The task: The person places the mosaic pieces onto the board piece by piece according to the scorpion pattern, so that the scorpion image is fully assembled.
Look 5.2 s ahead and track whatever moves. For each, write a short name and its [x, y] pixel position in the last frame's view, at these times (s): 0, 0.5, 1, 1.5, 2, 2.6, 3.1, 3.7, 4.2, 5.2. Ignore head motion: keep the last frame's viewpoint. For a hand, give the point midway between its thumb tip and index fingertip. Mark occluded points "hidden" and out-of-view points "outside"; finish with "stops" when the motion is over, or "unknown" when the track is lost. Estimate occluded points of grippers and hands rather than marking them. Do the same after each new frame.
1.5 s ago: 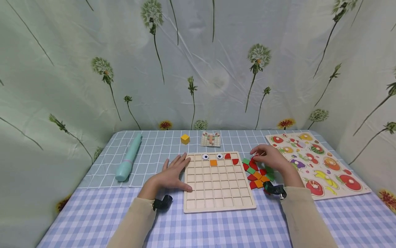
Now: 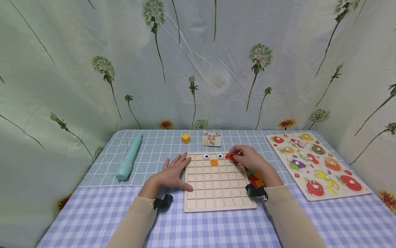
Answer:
red quarter-circle tile: [232, 156] [225, 157] [222, 162] stops
right hand: [230, 157] [224, 157] [220, 160] [219, 161] [218, 162] [221, 161] [229, 156] [239, 158] [244, 161] [245, 162]

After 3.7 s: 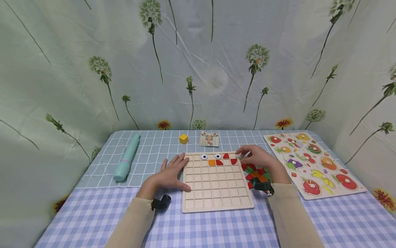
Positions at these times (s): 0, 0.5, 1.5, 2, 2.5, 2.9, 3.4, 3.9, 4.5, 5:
green square tile: hidden [244, 161] [244, 161] [244, 161] [244, 160] [245, 161] [242, 158] [237, 155] [229, 159] [227, 161]
right hand: [237, 158] [241, 160] [243, 162] [243, 162] [243, 162] [245, 160] [242, 156] [235, 157] [229, 160] [226, 162]

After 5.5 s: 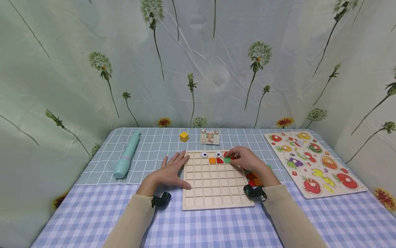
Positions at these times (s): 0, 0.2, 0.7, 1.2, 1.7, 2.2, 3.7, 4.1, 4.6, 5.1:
red quarter-circle tile: hidden hidden hidden hidden [252, 162] [252, 162] [253, 156] [251, 155] [246, 156] [237, 157]
right hand: [226, 161] [226, 160] [232, 156] [241, 156] [248, 157] [250, 160] [251, 158] [249, 157] [245, 157] [235, 156]

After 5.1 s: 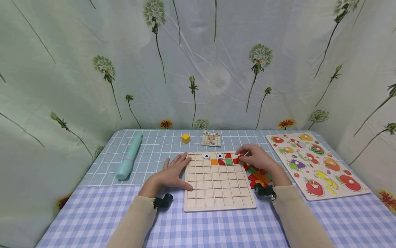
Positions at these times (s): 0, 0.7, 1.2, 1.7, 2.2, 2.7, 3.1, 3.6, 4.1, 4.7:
red quarter-circle tile: [239, 158] [224, 159] [215, 159] [208, 160] stops
right hand: [236, 158] [222, 158] [213, 158] [207, 158] [206, 160] [205, 162] [205, 163] [210, 163] [226, 160] [242, 160]

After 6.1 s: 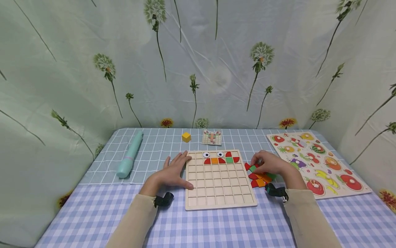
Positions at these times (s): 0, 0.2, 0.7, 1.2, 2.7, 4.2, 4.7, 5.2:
green square tile: [252, 169] [253, 168] [253, 167] [252, 160] [230, 160] [223, 167] stops
right hand: [252, 170] [252, 170] [251, 166] [251, 157] [230, 161] [223, 168] [225, 167] [231, 163]

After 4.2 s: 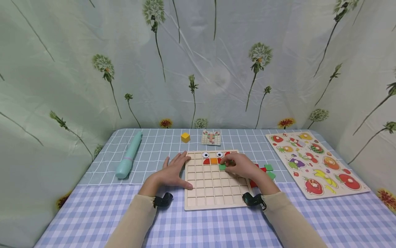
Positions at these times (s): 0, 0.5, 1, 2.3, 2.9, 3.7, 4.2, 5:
red quarter-circle tile: [255, 166] [255, 166] [255, 166] [255, 166] [255, 165] [250, 162] [247, 159] [222, 153]
right hand: [222, 168] [225, 167] [230, 163] [251, 165] [252, 166] [247, 163] [244, 161] [220, 155]

